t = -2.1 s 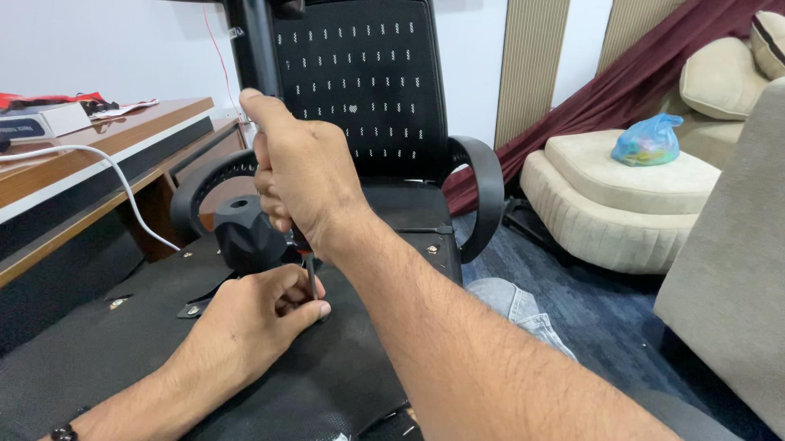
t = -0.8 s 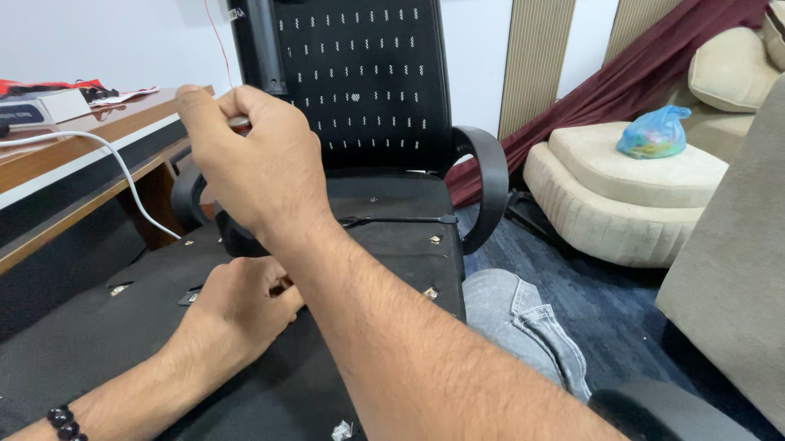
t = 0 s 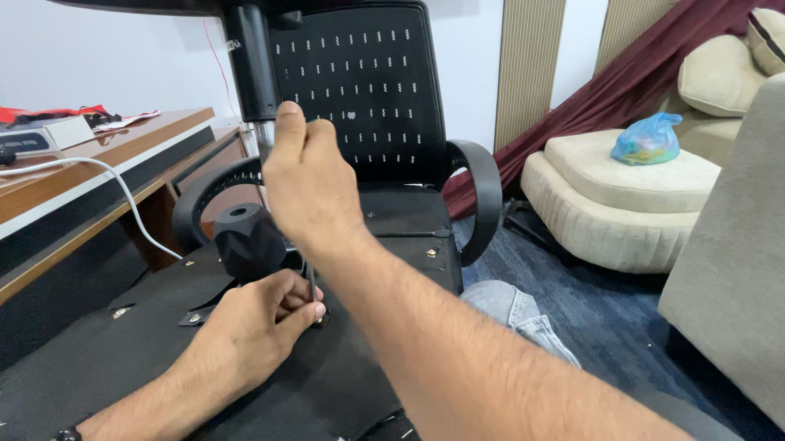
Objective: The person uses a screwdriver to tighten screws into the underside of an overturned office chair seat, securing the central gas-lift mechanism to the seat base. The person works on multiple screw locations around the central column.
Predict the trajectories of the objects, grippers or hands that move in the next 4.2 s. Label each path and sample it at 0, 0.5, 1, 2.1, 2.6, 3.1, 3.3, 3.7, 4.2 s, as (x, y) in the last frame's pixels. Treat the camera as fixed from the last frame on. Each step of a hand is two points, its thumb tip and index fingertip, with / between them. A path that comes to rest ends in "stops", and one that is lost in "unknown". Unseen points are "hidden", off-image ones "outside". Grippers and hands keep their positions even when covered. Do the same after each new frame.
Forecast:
red and black screwdriver: (309, 272) (303, 250) (296, 222) (302, 221) (289, 224) (300, 273) (277, 238) (210, 136) hidden
left hand: (320, 310)/(310, 305) (299, 314)/(281, 330) (322, 307)/(318, 300) (324, 306)/(323, 299) (325, 303)/(322, 303) (321, 296)/(301, 332) (307, 304)/(287, 334) (298, 327)/(294, 325) (299, 306)/(283, 323)
right hand: (287, 98)/(295, 132) (192, 123)/(217, 176) (235, 94)/(269, 147) (269, 110)/(281, 160) (252, 113)/(258, 165) (248, 117)/(239, 168) (250, 114)/(237, 151) (189, 139)/(228, 144) (182, 137)/(196, 187)

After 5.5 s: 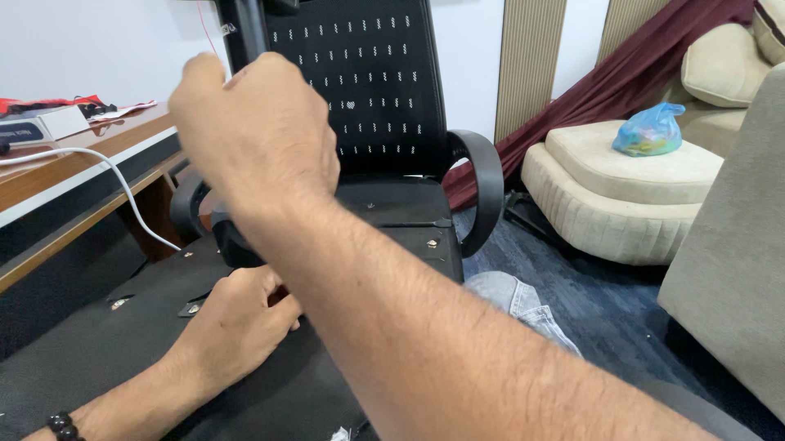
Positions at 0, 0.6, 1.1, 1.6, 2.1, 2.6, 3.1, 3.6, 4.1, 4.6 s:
red and black screwdriver: hidden (253, 144) (193, 148) (298, 265) (302, 240) (306, 214) (307, 214) (224, 132) (264, 146) (283, 231)
left hand: (311, 298)/(300, 297) (303, 305)/(288, 315) (306, 300)/(279, 325) (320, 292)/(300, 314) (304, 294)/(295, 299) (331, 290)/(326, 286) (330, 292)/(315, 304) (304, 308)/(301, 297) (301, 307)/(280, 320) (323, 296)/(311, 303)
right hand: (214, 88)/(220, 130) (230, 120)/(240, 141) (144, 141)/(169, 194) (237, 109)/(222, 145) (172, 106)/(201, 150) (243, 50)/(272, 127) (255, 78)/(266, 132) (181, 113)/(259, 128) (215, 108)/(232, 137) (227, 123)/(239, 164)

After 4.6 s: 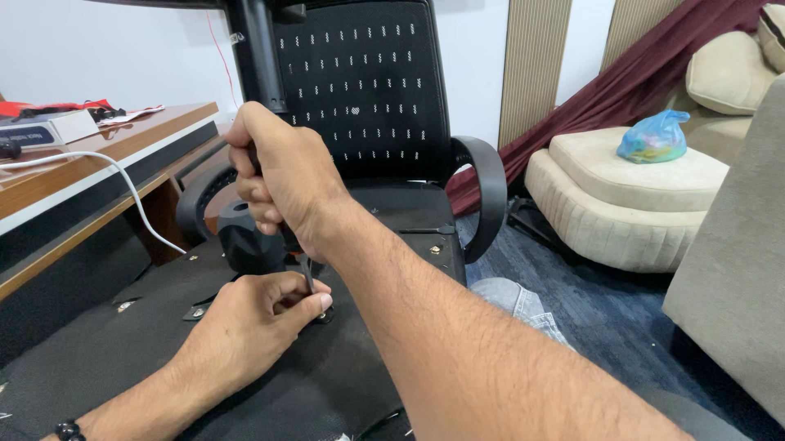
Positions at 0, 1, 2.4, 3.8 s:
red and black screwdriver: (291, 239) (275, 156) (300, 218) (299, 146)
right hand: (238, 134)/(249, 174) (304, 104)/(259, 172) (287, 108)/(267, 159) (257, 111)/(284, 144)

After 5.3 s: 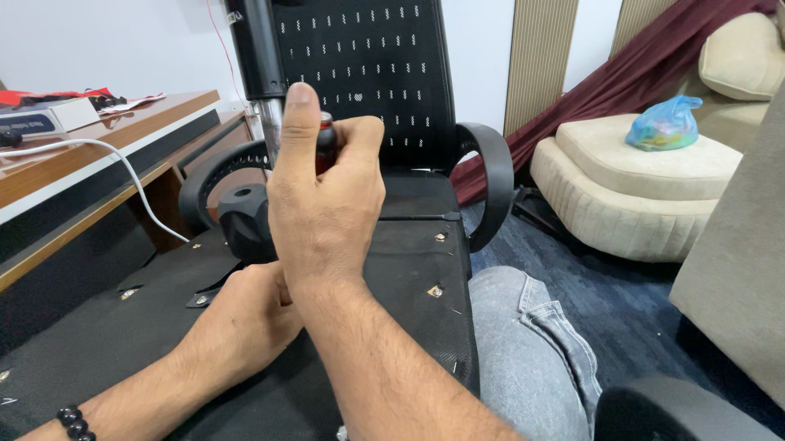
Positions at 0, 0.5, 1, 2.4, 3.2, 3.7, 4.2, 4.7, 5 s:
red and black screwdriver: (325, 143) (247, 164) (259, 118) (302, 196) (313, 268) (278, 206) (238, 137) (272, 126) (266, 128)
left hand: (322, 304)/(314, 303) (306, 300)/(301, 300) (331, 299)/(311, 291) (336, 298)/(328, 281) (332, 300)/(319, 292) (321, 299)/(296, 313) (318, 289)/(297, 313) (322, 293)/(300, 314) (318, 299)/(290, 322)
right hand: (296, 103)/(306, 146) (189, 142)/(249, 148) (284, 88)/(235, 144) (284, 88)/(268, 134) (247, 92)/(257, 134) (263, 89)/(271, 92) (282, 72)/(230, 159) (231, 87)/(251, 138) (253, 77)/(231, 149)

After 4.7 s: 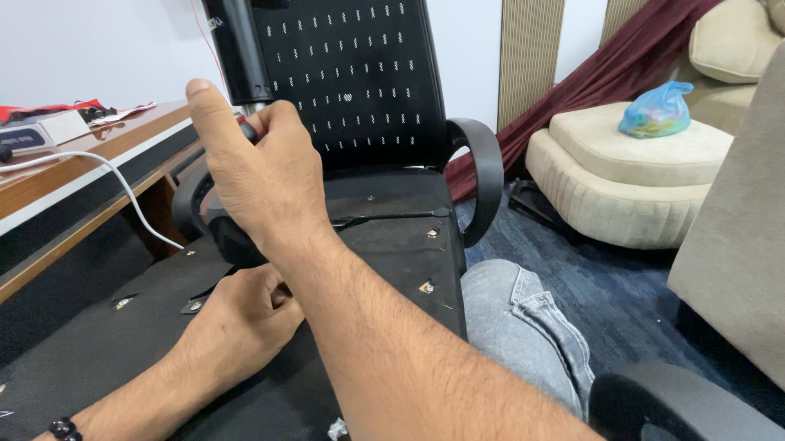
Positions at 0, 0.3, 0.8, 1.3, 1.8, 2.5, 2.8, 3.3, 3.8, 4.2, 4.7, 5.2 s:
red and black screwdriver: (249, 131) (243, 134) (232, 139) (299, 265) (294, 128) (236, 139) (252, 130) (274, 132) (236, 123) (213, 133) (245, 133) (219, 144)
left hand: (310, 295)/(289, 317) (306, 301)/(279, 325) (312, 296)/(289, 311) (322, 301)/(312, 287) (318, 298)/(306, 294) (311, 310)/(283, 318) (316, 305)/(290, 313) (320, 303)/(298, 302) (320, 301)/(299, 300) (308, 308)/(283, 320) (309, 307)/(284, 320) (309, 302)/(293, 303)
right hand: (202, 95)/(229, 145) (223, 83)/(208, 157) (167, 109)/(201, 155) (260, 81)/(239, 152) (253, 82)/(264, 129) (179, 112)/(211, 187) (205, 96)/(237, 147) (235, 100)/(251, 143) (250, 93)/(229, 165) (226, 97)/(210, 173) (203, 106)/(245, 140) (160, 116)/(211, 145)

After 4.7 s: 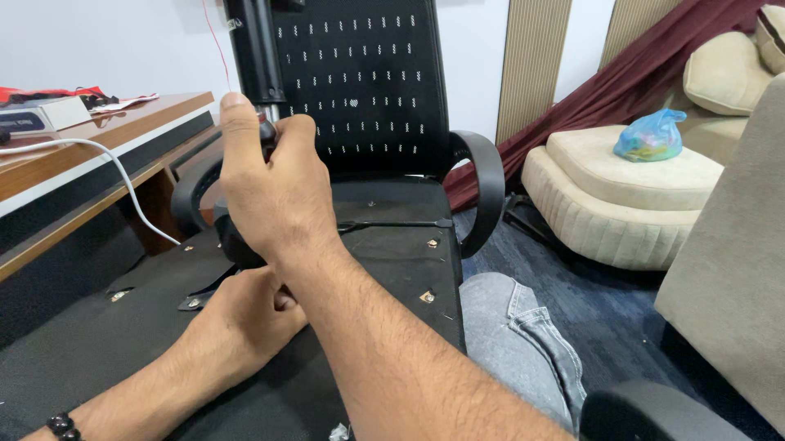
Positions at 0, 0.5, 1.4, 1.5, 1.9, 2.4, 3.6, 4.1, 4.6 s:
red and black screwdriver: (266, 136) (241, 144) (257, 137) (252, 137) (250, 122) (230, 135) (305, 263) (287, 198) (269, 132)
left hand: (314, 309)/(289, 321) (314, 304)/(299, 305) (321, 310)/(290, 320) (318, 311)/(287, 323) (325, 306)/(302, 303) (324, 304)/(305, 301) (320, 303)/(318, 291) (319, 309)/(307, 301) (318, 307)/(306, 299)
right hand: (234, 109)/(265, 143) (194, 116)/(233, 146) (215, 107)/(250, 146) (208, 111)/(242, 147) (263, 96)/(242, 159) (244, 96)/(226, 177) (258, 92)/(268, 171) (236, 95)/(250, 175) (219, 91)/(242, 143)

